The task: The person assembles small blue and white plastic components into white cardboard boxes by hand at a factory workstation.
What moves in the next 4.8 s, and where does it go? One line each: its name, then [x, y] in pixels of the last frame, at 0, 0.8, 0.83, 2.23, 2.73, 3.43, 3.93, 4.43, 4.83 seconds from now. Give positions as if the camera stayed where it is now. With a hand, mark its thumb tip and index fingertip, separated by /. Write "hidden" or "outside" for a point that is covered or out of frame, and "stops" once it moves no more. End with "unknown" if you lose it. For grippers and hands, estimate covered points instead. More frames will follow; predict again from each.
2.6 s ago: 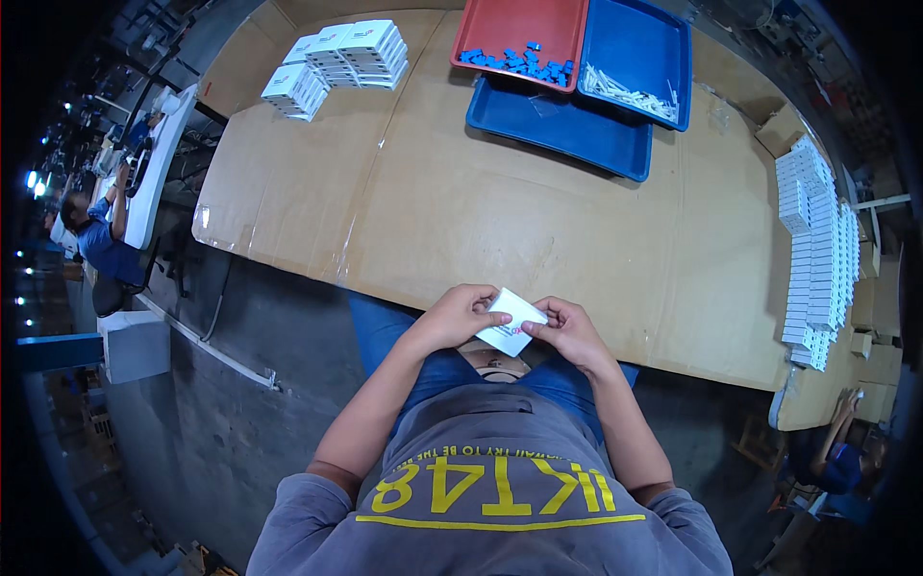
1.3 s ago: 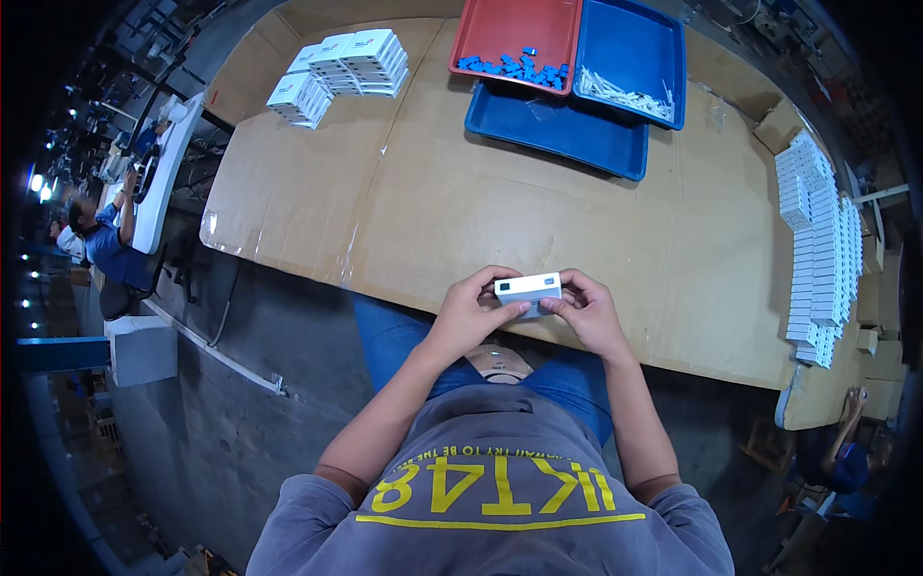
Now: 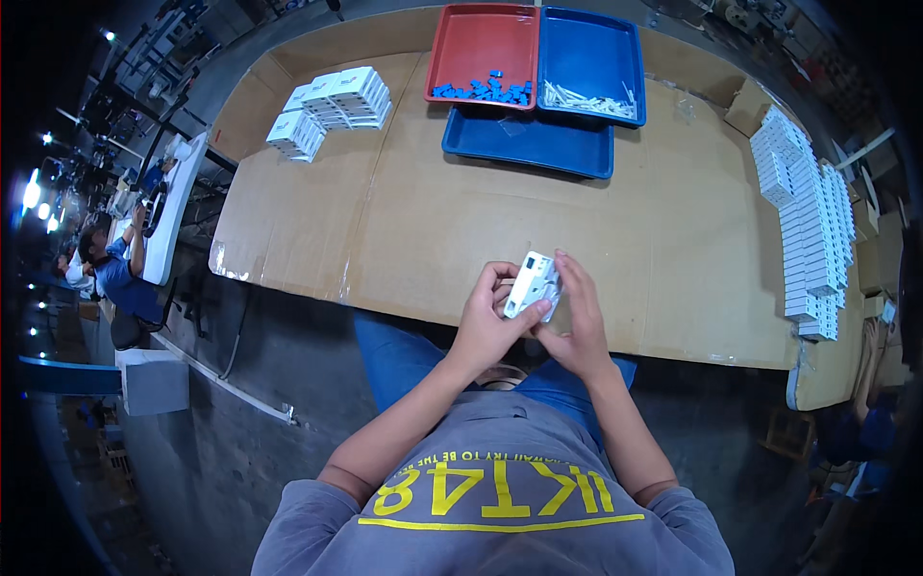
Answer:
small white cardboard box: [532, 287] [793, 338] [800, 344] [823, 327] hidden hidden hidden hidden hidden
small white cardboard box: [353, 81] [353, 81] [353, 81] [353, 81] [353, 81] [353, 81] [353, 81] [334, 86] [321, 70]
left hand: [536, 296]/[525, 278] [592, 332]/[599, 315] [601, 333]/[609, 317] [621, 348]/[626, 319] [624, 348]/[624, 314] [483, 251]/[487, 250] [335, 223]/[328, 221] [336, 222]/[328, 221] [341, 217]/[332, 217]
right hand: [540, 321]/[559, 265] [784, 335]/[807, 347] [795, 338]/[815, 352] [830, 291]/[825, 294] [798, 315]/[800, 313] [579, 321]/[576, 314] [436, 125]/[434, 111] [339, 97]/[337, 70] [330, 82]/[329, 43]

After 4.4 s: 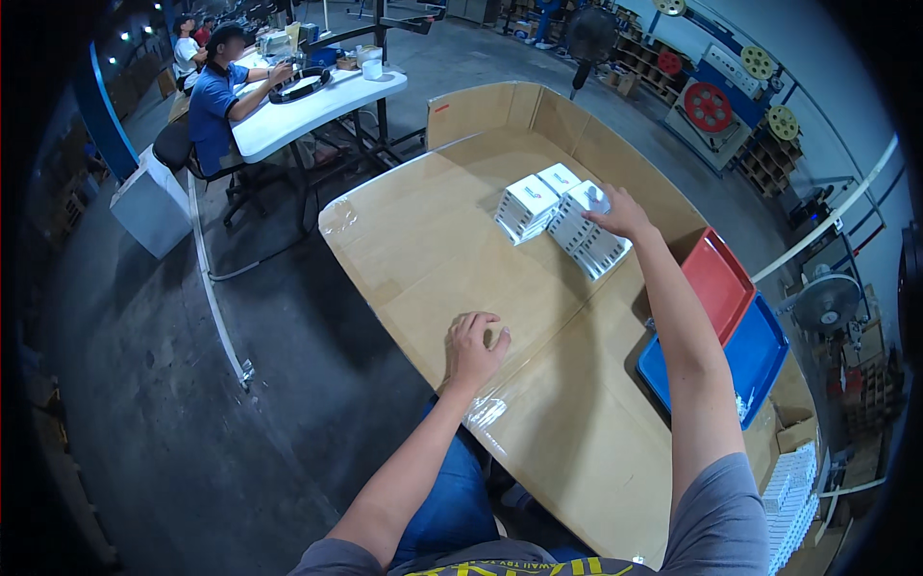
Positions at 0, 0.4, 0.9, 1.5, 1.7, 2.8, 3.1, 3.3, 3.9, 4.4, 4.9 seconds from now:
small white cardboard box: [591, 200] [602, 180] [643, 376] [606, 511] [624, 509] [623, 518] [621, 516] [621, 514] [620, 503] stops
left hand: [504, 331]/[496, 322] [511, 330]/[501, 321] [497, 333]/[493, 322] [621, 499]/[612, 504] [629, 498]/[628, 499] [627, 504]/[623, 511] [624, 504]/[621, 509] [621, 503]/[619, 508] [625, 504]/[631, 473] stops
right hand: [587, 215]/[600, 186] [596, 197]/[625, 162] [627, 395]/[667, 361] [611, 528]/[644, 499] [623, 527]/[658, 498] [620, 539]/[639, 503] [621, 539]/[638, 503] [624, 539]/[638, 503] [610, 524]/[632, 498] stops

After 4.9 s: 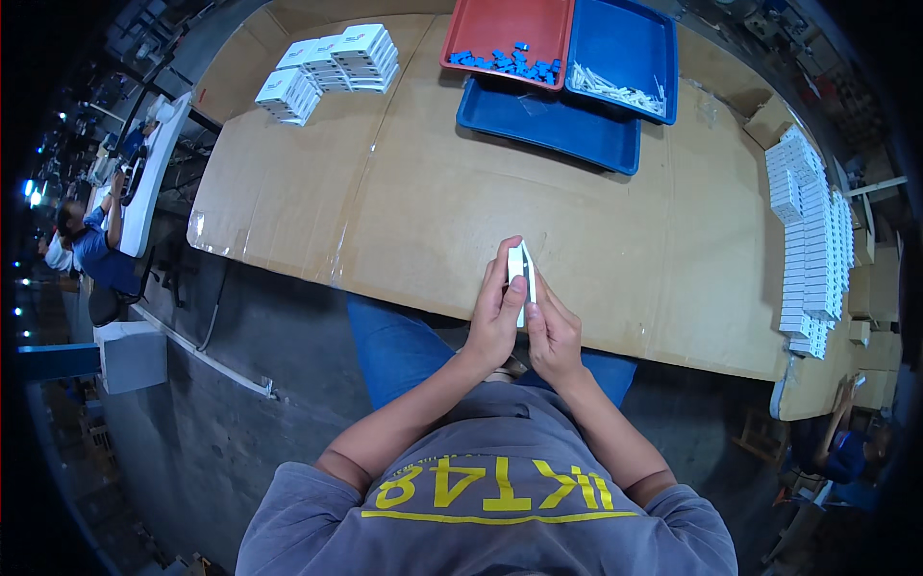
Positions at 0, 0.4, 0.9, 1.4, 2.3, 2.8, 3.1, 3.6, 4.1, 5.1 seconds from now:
small white cardboard box: [521, 282] [525, 280] [512, 286] [510, 285] [531, 303] [529, 280] [515, 276] [515, 278] [516, 278] [523, 273]
left hand: [520, 278]/[516, 243] [541, 307]/[519, 241] [524, 304]/[509, 248] [498, 307]/[501, 247] [500, 263]/[549, 271] [536, 289]/[523, 250] [503, 268]/[521, 262] [513, 274]/[528, 272] [509, 273]/[527, 272] [516, 279]/[514, 231]
right hand: [528, 304]/[530, 267] [540, 284]/[529, 267] [515, 306]/[517, 271] [520, 301]/[514, 268] [513, 343]/[530, 274] [557, 279]/[545, 246] [527, 318]/[526, 274] [532, 310]/[534, 274] [534, 309]/[534, 275] [523, 308]/[536, 266]

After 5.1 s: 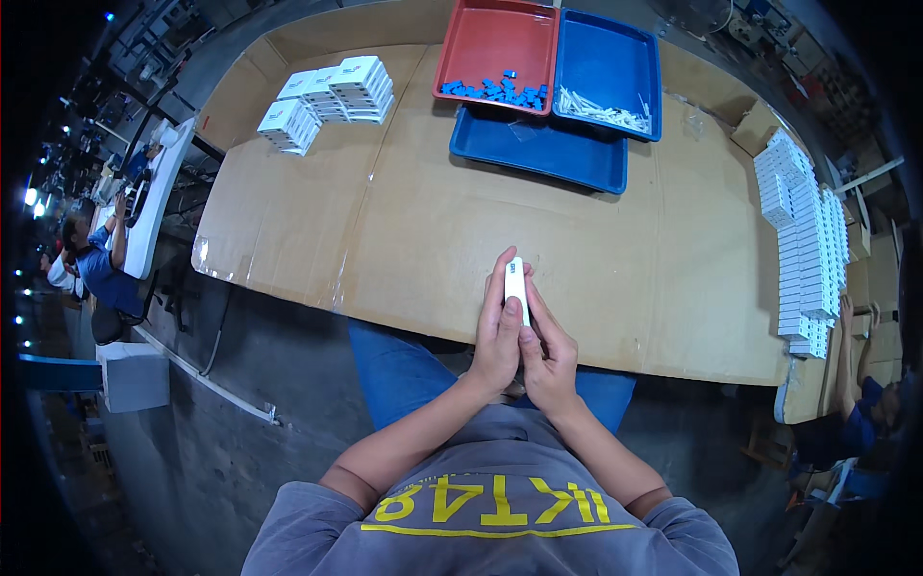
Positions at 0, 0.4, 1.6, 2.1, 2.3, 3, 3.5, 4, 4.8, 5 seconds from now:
small white cardboard box: [516, 292] [518, 298] [515, 322] [508, 301] [519, 312] [528, 325] [509, 298] [509, 301] [519, 300] [532, 298]
left hand: [509, 297]/[507, 252] [511, 318]/[512, 260] [513, 344]/[512, 280] [524, 348]/[498, 263] [486, 288]/[528, 266] [497, 291]/[543, 295] [485, 289]/[516, 279] [505, 298]/[519, 290] [528, 335]/[489, 255] [531, 330]/[497, 256]
right hand: [518, 326]/[529, 285] [525, 333]/[532, 291] [522, 333]/[521, 298] [522, 323]/[527, 284] [510, 365]/[538, 283] [511, 368]/[527, 296] [535, 319]/[532, 276] [524, 334]/[527, 296] [537, 313]/[530, 291] [530, 319]/[536, 282]

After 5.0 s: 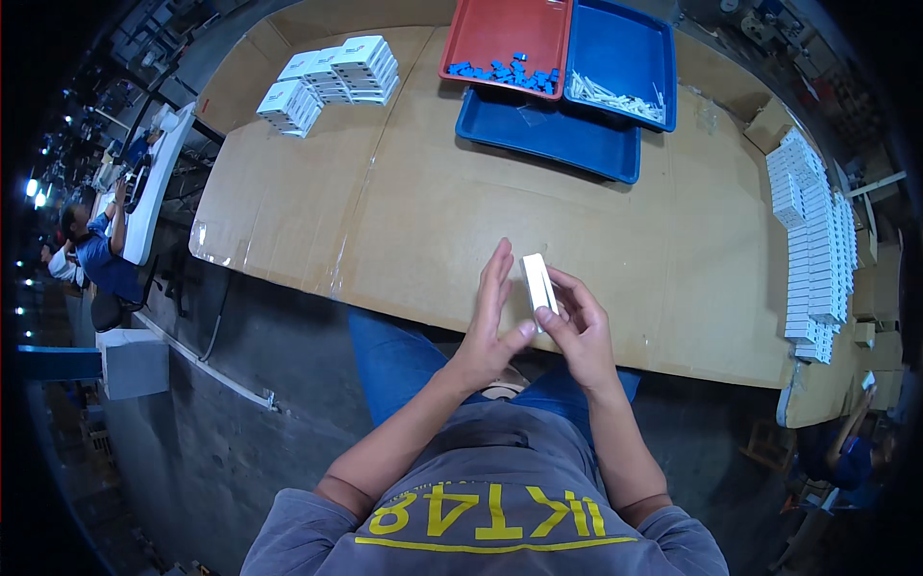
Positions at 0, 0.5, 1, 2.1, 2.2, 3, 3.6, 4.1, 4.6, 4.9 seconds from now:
small white cardboard box: [539, 289] [508, 284] [502, 292] [500, 313] [500, 314] [519, 310] [539, 294] [506, 286] [517, 293] [513, 296]
left hand: [538, 323]/[503, 244] [496, 291]/[495, 246] [485, 307]/[487, 246] [489, 333]/[498, 268] [487, 334]/[498, 269] [480, 269]/[538, 281] [500, 283]/[526, 266] [495, 275]/[515, 272] [519, 287]/[528, 282] [511, 288]/[523, 286]
right hand: [536, 311]/[544, 272] [508, 322]/[518, 280] [511, 329]/[519, 283] [506, 322]/[511, 283] [506, 323]/[511, 284] [506, 357]/[516, 282] [526, 328]/[542, 268] [515, 326]/[518, 279] [532, 324]/[534, 289] [527, 326]/[528, 293]

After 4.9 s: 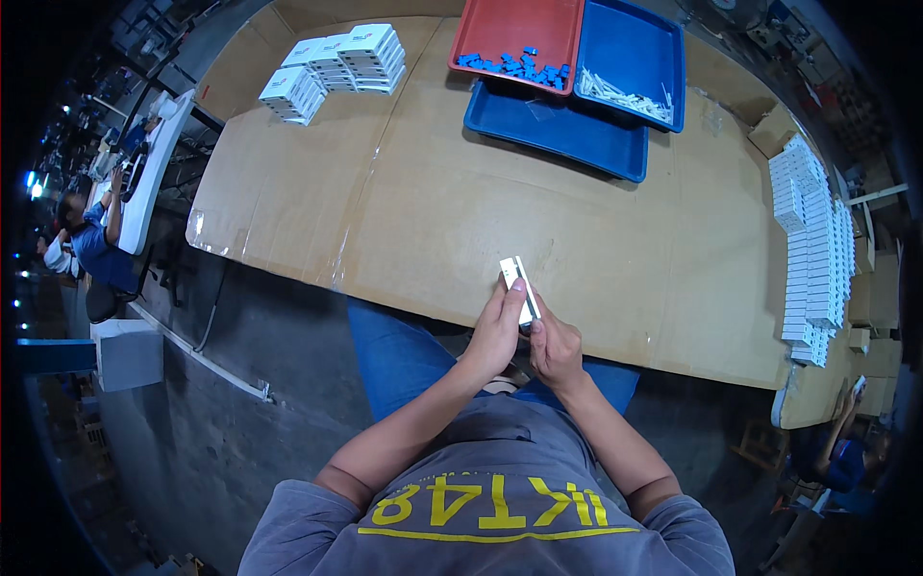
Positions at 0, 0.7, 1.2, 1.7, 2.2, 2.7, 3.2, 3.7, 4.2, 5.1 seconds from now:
small white cardboard box: [519, 291] [531, 285] [521, 281] [518, 287] [532, 292] [516, 300] [517, 300] [527, 312] [529, 301] [516, 293]
left hand: [518, 283]/[528, 281] [536, 321]/[520, 245] [514, 294]/[512, 242] [512, 303]/[510, 249] [540, 325]/[522, 250] [521, 314]/[515, 260] [512, 324]/[512, 256] [483, 267]/[540, 276] [493, 269]/[542, 281] [507, 277]/[530, 296]
right hand: [532, 321]/[534, 289] [533, 304]/[538, 269] [520, 323]/[534, 282] [524, 329]/[531, 292] [552, 297]/[533, 279] [518, 311]/[522, 278] [525, 310]/[524, 277] [517, 355]/[522, 289] [519, 334]/[538, 276] [529, 325]/[534, 290]

